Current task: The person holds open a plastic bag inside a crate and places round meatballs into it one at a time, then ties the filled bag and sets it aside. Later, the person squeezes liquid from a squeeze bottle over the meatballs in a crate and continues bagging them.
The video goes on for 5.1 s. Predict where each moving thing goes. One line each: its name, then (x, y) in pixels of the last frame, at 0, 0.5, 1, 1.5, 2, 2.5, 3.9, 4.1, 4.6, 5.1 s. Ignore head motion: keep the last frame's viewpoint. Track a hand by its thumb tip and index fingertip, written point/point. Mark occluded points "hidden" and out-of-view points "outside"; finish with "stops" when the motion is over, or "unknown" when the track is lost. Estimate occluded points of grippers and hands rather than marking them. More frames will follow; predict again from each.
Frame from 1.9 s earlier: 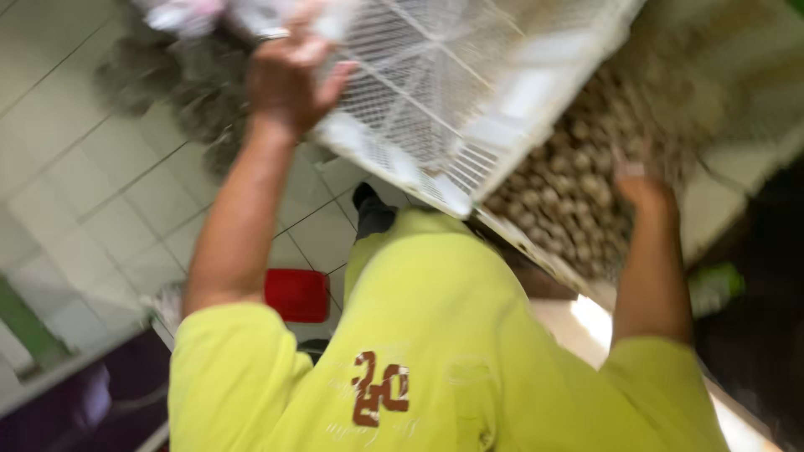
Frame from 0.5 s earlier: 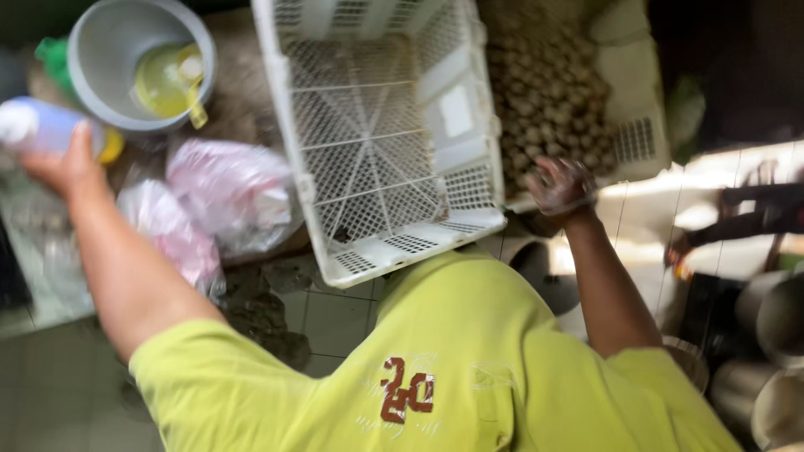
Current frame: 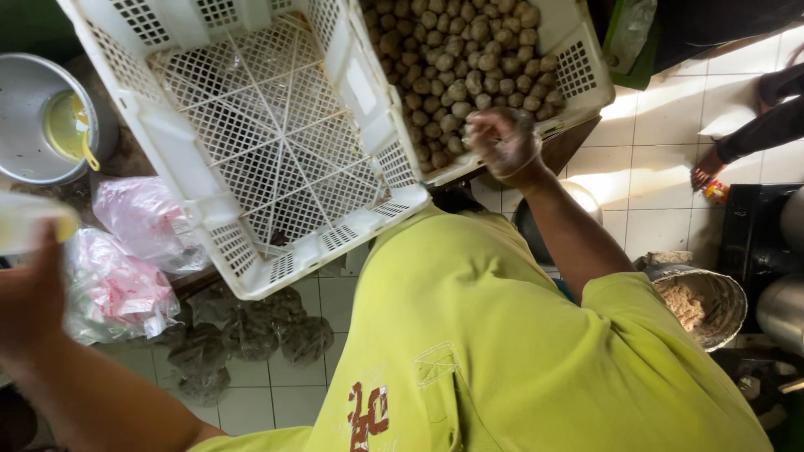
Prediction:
squeeze bottle with yellow liquid: (28, 222) (354, 98) (412, 87) (428, 62) (354, 82) (327, 175) (291, 228) stops
left hand: (90, 243)/(26, 228) (364, 103)/(373, 69) (428, 79)/(430, 60) (443, 62)/(445, 29) (383, 83)/(379, 73) (353, 173)/(307, 159) (317, 202)/(264, 227) stops
right hand: (472, 134)/(475, 120) (547, 76)/(554, 65) (536, 90)/(545, 77) (540, 86)/(549, 73) (546, 80)/(552, 67) (499, 122)/(482, 74) unknown

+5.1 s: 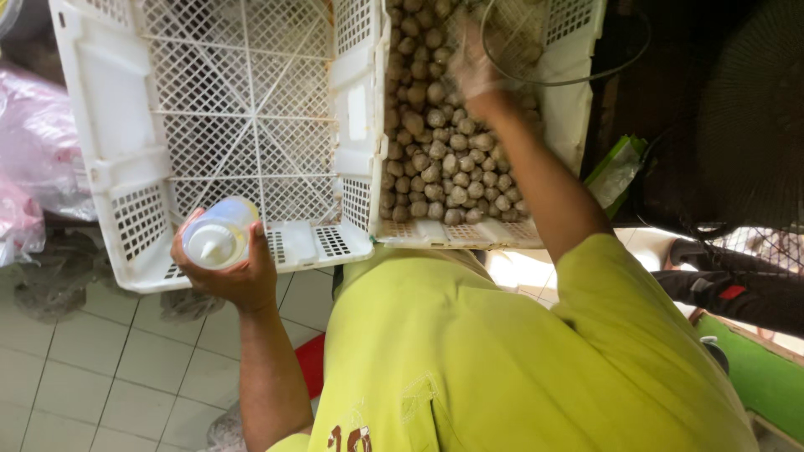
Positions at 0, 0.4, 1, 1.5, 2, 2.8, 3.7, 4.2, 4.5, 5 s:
squeeze bottle with yellow liquid: (220, 236) (221, 230) (225, 231) (235, 230) (232, 233) (240, 232) (263, 232) (264, 236) (262, 235) (255, 222)
left hand: (259, 221)/(185, 225) (260, 215)/(192, 219) (266, 220)/(193, 219) (279, 223)/(207, 216) (274, 224)/(205, 218) (284, 225)/(215, 217) (299, 230)/(236, 214) (302, 231)/(236, 216) (300, 228)/(234, 215) (288, 215)/(223, 209)
right hand: (452, 63)/(457, 24) outside (417, 147)/(416, 129) (467, 100)/(506, 74) (432, 123)/(446, 90) (462, 162)/(473, 133) (465, 184)/(452, 155) (445, 181)/(470, 156) (422, 151)/(431, 128) (411, 118)/(400, 104)

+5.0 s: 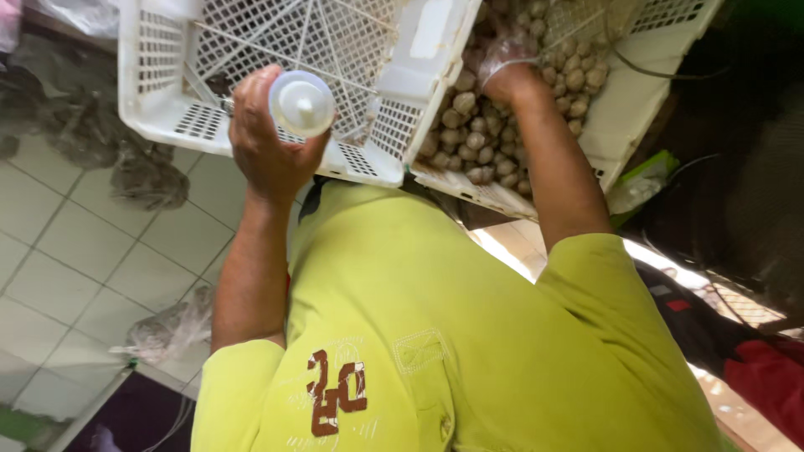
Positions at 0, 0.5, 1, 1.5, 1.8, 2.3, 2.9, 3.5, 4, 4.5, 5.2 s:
squeeze bottle with yellow liquid: (299, 103) (298, 93) (297, 95) (298, 95) (307, 98) (309, 100) (312, 98) (359, 118) (390, 65) (408, 65) (294, 113)
left hand: (333, 110)/(272, 72) (328, 101)/(269, 66) (329, 105)/(270, 68) (329, 105)/(271, 67) (328, 110)/(279, 68) (338, 112)/(283, 69) (332, 111)/(283, 70) (372, 134)/(364, 93) (409, 82)/(424, 64) (414, 80)/(423, 44) (328, 119)/(271, 87)
right hand: (468, 63)/(460, 44) (486, 47)/(493, 10) (483, 124)/(494, 111) outside (472, 96)/(484, 76) (434, 154)/(424, 123) (505, 97)/(543, 56) (561, 157)/(569, 145) (541, 165)/(551, 153) (520, 169)/(523, 150) (471, 83)/(494, 38)

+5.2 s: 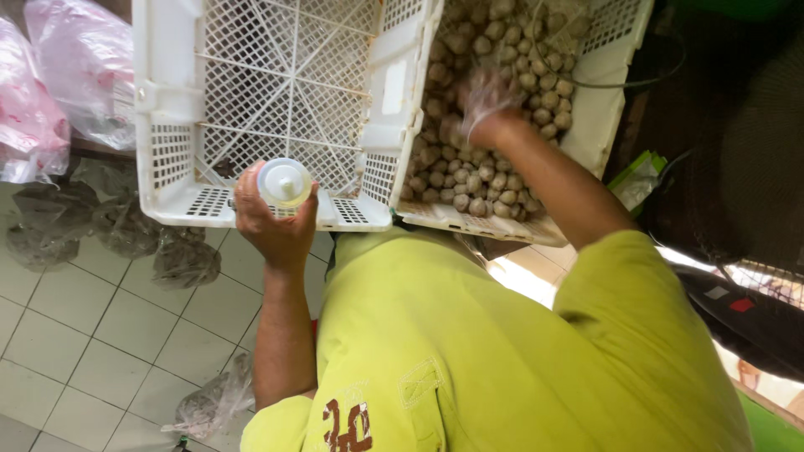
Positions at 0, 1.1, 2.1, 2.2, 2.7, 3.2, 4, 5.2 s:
squeeze bottle with yellow liquid: (284, 183) (310, 163) (206, 178) (169, 165) hidden hidden outside outside
left hand: (315, 183)/(261, 167) (318, 175)/(269, 165) (289, 151)/(223, 126) (261, 142)/(193, 113) unknown
right hand: (446, 126)/(459, 84) (493, 14)/outside (445, 179)/(438, 149) (449, 181)/(442, 154) (480, 170)/(488, 158) (481, 178)/(497, 164) (499, 108)/(514, 79) (522, 28)/(537, 4)

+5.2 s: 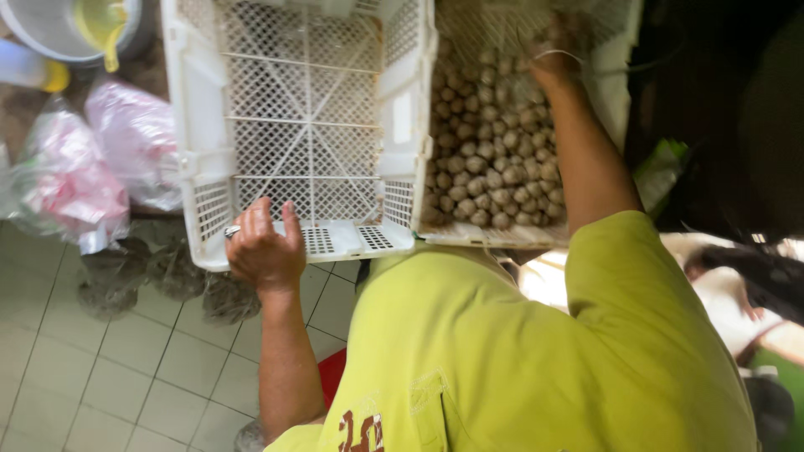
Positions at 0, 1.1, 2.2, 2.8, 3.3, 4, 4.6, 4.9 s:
right hand: (515, 41)/(526, 16) (517, 160)/(536, 137) (485, 174)/(500, 157) (508, 111)/(537, 101) (459, 184)/(479, 172) (444, 207)/(466, 161) (477, 204)/(481, 163) (475, 190)/(475, 163)

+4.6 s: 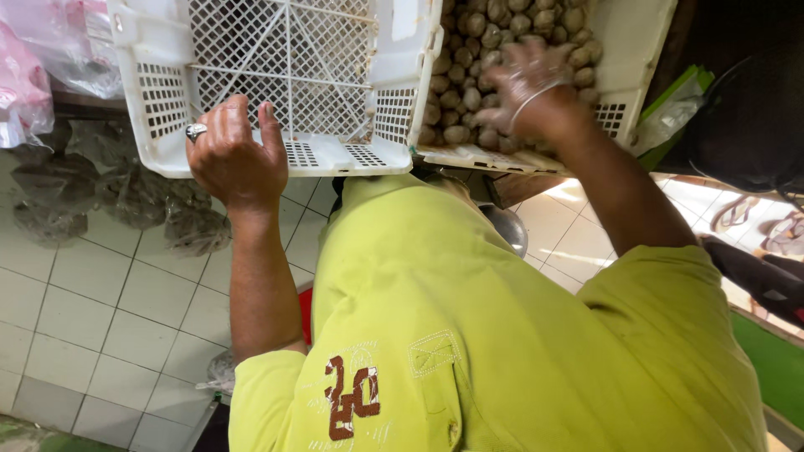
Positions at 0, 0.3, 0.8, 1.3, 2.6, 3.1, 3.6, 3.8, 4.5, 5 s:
clear pack of pink-printed plastic bags: (21, 88) (21, 88) (21, 88) (21, 88) (21, 88) outside outside outside outside outside
left hand: (262, 107)/(242, 102) (256, 110)/(239, 107) (256, 117)/(237, 111) (289, 118)/(261, 99) (61, 58)/(5, 11) outside (46, 47)/(13, 26) (35, 51)/(11, 21) (47, 57)/outside outside
right hand: (479, 125)/(488, 78) (478, 110)/(480, 79) (542, 139)/(545, 125) (571, 116)/(577, 111) (573, 82)/(582, 81) (576, 87)/(583, 85) (234, 13)/(230, 13) (66, 50)/(25, 21) (46, 36)/(53, 25) (49, 51)/outside

